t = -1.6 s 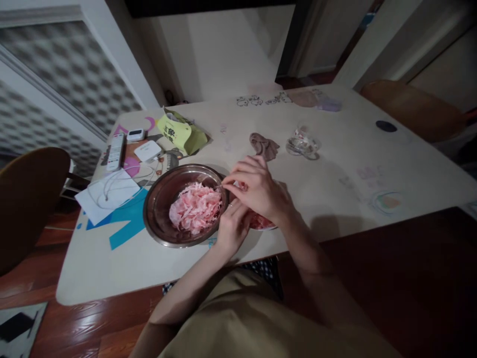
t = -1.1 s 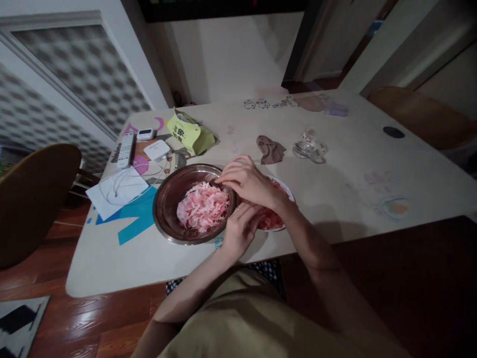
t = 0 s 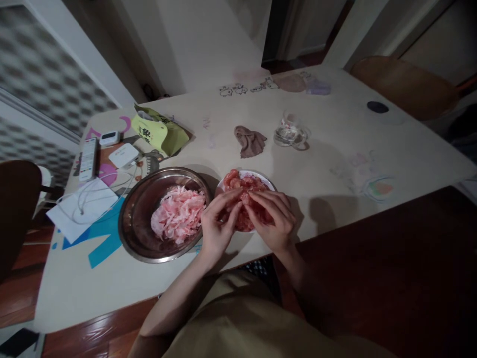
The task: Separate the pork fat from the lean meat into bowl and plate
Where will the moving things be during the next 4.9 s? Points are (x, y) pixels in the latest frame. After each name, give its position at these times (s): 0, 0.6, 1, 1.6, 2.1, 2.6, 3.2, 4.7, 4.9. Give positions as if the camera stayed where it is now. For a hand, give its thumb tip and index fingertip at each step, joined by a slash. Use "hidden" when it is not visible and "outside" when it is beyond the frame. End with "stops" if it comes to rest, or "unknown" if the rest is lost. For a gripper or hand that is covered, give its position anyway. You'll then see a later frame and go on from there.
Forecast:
fatty piece of raw pork: (244, 198) (246, 200) (247, 203) (248, 204) (247, 204) (249, 204) (250, 205) (253, 207) (253, 207)
left hand: (242, 205)/(243, 193) (245, 207)/(247, 197) (243, 213)/(245, 206) (246, 212)/(246, 209) (245, 211)/(248, 206) (247, 213)/(249, 208) (248, 212)/(250, 208) (249, 212)/(253, 203) (251, 212)/(254, 205)
right hand: (249, 204)/(247, 195) (250, 206)/(247, 197) (251, 212)/(248, 203) (255, 209)/(249, 206) (253, 208)/(250, 202) (256, 208)/(252, 207) (254, 209)/(251, 205) (258, 209)/(256, 207) (260, 209)/(259, 208)

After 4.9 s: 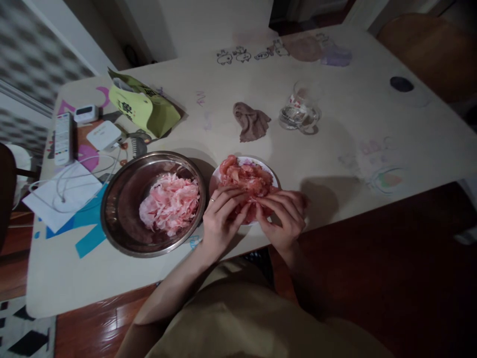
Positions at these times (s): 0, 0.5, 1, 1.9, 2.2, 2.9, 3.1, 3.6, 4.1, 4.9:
fatty piece of raw pork: (252, 200) (252, 200) (253, 199) (255, 200) (255, 202) (257, 201) (258, 201) (248, 201) (208, 200) hidden
left hand: (249, 205)/(252, 199) (247, 205)/(251, 199) (247, 207)/(248, 201) (253, 208)/(257, 204) (252, 209)/(258, 206) (248, 206)/(249, 202) (248, 210)/(253, 203) (243, 211)/(249, 200) (211, 209)/(214, 197) (176, 217)/(172, 204)
right hand: (259, 202)/(258, 201) (262, 203)/(259, 203) (260, 201)/(258, 197) (258, 204)/(255, 206) (257, 204)/(256, 207) (266, 203)/(263, 204) (270, 201)/(267, 202) (275, 198)/(272, 196) (239, 210)/(234, 212) (245, 188)/(236, 176)

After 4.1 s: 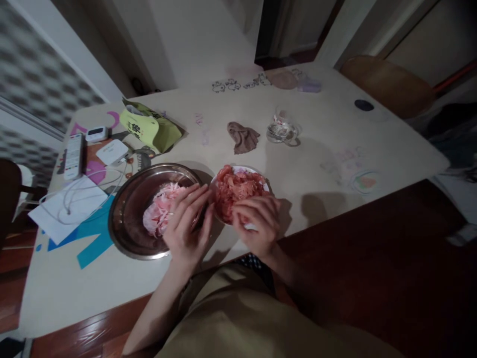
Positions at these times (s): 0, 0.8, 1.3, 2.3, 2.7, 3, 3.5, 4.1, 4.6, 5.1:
pink slice of raw pork: hidden hidden (240, 186) (243, 193) (244, 196) (244, 197) (245, 202) (247, 205) stops
left hand: (212, 208)/(215, 195) (182, 215)/(180, 202) (239, 203)/(239, 184) (238, 201)/(241, 189) (240, 204)/(239, 203) (237, 206)/(241, 210) (238, 214)/(245, 214) (236, 221)/(246, 215) stops
right hand: (236, 208)/(231, 210) (240, 190)/(232, 180) (249, 191)/(246, 182) (248, 200)/(242, 197) (249, 201)/(246, 200) (250, 203)/(248, 202) (254, 202)/(246, 201) (252, 206)/(244, 201) (251, 208)/(248, 208) (252, 206)/(248, 206)

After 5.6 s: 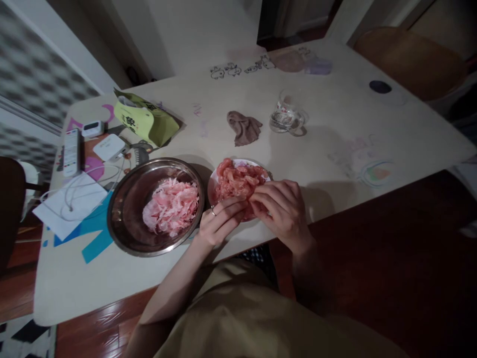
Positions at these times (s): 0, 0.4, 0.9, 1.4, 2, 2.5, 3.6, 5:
pink slice of raw pork: (248, 204) (249, 204) (245, 200) (242, 199) (240, 198) (239, 198) (237, 195) (242, 196)
left hand: (241, 219)/(251, 212) (243, 214)/(248, 211) (242, 203)/(238, 196) (244, 206)/(238, 192) (237, 200)/(236, 192) (237, 201)/(238, 191) (241, 202)/(235, 183) (238, 201)/(242, 190)
right hand: (255, 199)/(250, 202) (255, 197)/(253, 203) (252, 201)/(250, 202) (250, 198)/(245, 199) (245, 203)/(243, 199) (244, 202)/(239, 200) (247, 198)/(244, 197) (246, 199)/(241, 198)

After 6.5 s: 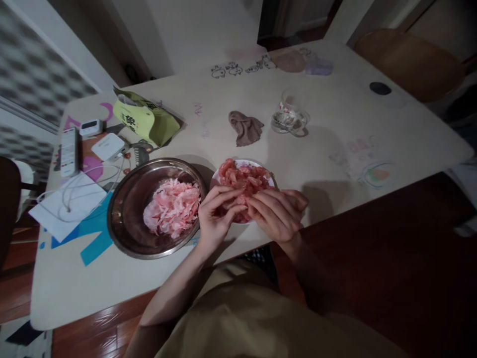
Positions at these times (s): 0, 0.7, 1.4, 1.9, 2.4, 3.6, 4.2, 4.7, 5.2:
pink slice of raw pork: (244, 200) (250, 200) (250, 188) (243, 188) (166, 201) hidden hidden hidden hidden
left hand: (248, 206)/(244, 192) (244, 204)/(245, 197) (248, 192)/(255, 186) (240, 197)/(248, 185) (160, 209)/(164, 199) (216, 188)/(226, 181) (234, 165)/(244, 164) (228, 166)/(243, 160) (227, 177)/(245, 177)
right hand: (249, 202)/(246, 201) (259, 193)/(257, 198) (279, 184)/(278, 186) (271, 187)/(270, 187) (181, 202)/(173, 204) (272, 175)/(265, 173) (276, 176)/(265, 166) (275, 178)/(262, 171) (276, 187)/(268, 186)

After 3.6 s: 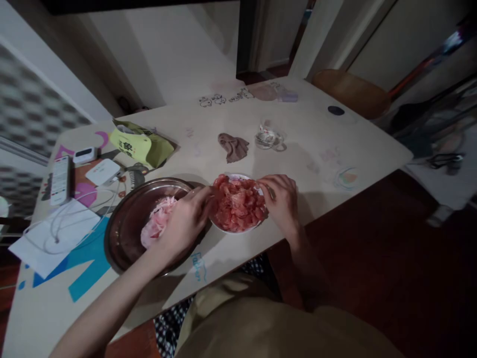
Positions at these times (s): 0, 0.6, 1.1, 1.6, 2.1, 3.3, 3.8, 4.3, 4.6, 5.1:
left hand: (213, 201)/(222, 194) (227, 180)/(236, 178) (222, 181)/(234, 175) (222, 190)/(238, 189) (231, 205)/(239, 204) (214, 187)/(228, 182) (186, 187)/(197, 176) (126, 204)/(136, 194) (120, 209)/(125, 193) (117, 213)/(124, 194)
right hand: (261, 186)/(255, 185) (265, 187)/(254, 179) (264, 189)/(252, 183) (266, 196)/(259, 195) (261, 214)/(259, 205) (266, 200)/(260, 199) (248, 202)/(239, 205) (164, 217)/(160, 221) (155, 227)/(148, 231) (158, 225)/(148, 227)

